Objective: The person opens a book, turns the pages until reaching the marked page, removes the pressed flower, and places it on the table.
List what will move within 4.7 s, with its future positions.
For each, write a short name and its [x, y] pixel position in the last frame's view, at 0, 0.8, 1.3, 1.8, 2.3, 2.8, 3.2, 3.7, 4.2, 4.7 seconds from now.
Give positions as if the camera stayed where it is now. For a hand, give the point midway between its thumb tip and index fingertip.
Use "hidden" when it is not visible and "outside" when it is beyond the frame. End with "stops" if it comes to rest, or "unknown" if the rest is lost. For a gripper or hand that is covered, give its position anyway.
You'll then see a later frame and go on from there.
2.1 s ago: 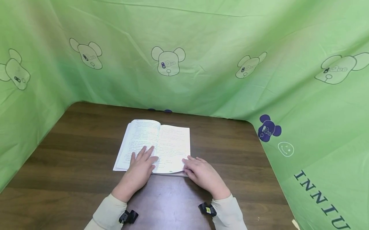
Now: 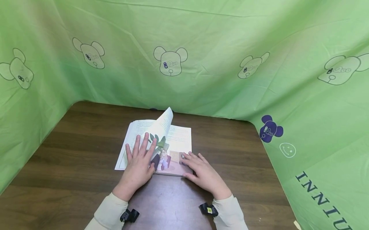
left hand: [164, 152] [165, 157] [165, 157] [166, 160] [168, 161] [169, 162] [169, 162] [171, 164] [171, 164] [170, 161]
right hand: [192, 167] [192, 168] [192, 168] [192, 168] [192, 169] [193, 170] [194, 171] [195, 167] [195, 164] [198, 158]

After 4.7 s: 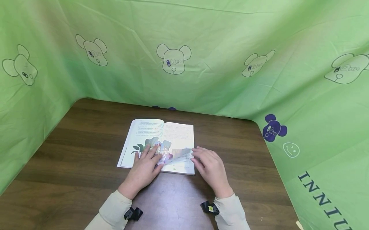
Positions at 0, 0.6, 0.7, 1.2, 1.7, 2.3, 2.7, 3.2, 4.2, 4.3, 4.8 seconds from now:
left hand: [172, 160] [164, 147] [164, 148] [165, 151] [166, 155] [168, 157] unknown
right hand: [201, 157] [194, 168] stops

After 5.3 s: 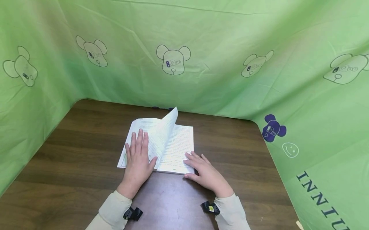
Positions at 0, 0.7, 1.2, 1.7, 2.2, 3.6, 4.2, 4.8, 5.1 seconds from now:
left hand: [161, 147] [166, 153] [167, 154] [168, 156] [168, 156] [172, 158] [165, 149] [165, 150] [168, 154]

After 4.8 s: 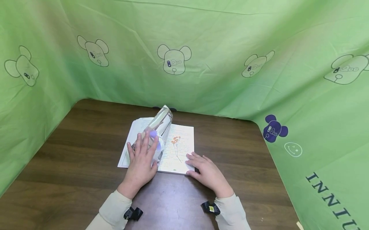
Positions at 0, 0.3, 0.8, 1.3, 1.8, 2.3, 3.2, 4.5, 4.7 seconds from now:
left hand: [166, 150] [168, 154] [167, 156] stops
right hand: [197, 168] [196, 168] [197, 167] [197, 167] [194, 161] [191, 158] [190, 160] [193, 155] [196, 153]

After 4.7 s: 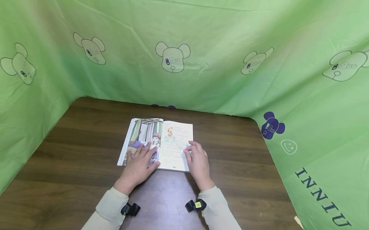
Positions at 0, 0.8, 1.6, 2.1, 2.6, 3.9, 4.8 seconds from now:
orange pressed flower: [174, 137] [186, 129] [201, 128] [206, 132] [206, 135] stops
right hand: [195, 151] [204, 146] [217, 144] [222, 146] [222, 148] [221, 151] [219, 146]

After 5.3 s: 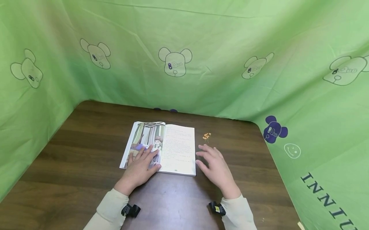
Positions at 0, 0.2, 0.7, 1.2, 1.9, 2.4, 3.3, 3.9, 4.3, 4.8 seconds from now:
right hand: [207, 157] [204, 159] [198, 167] [199, 169] stops

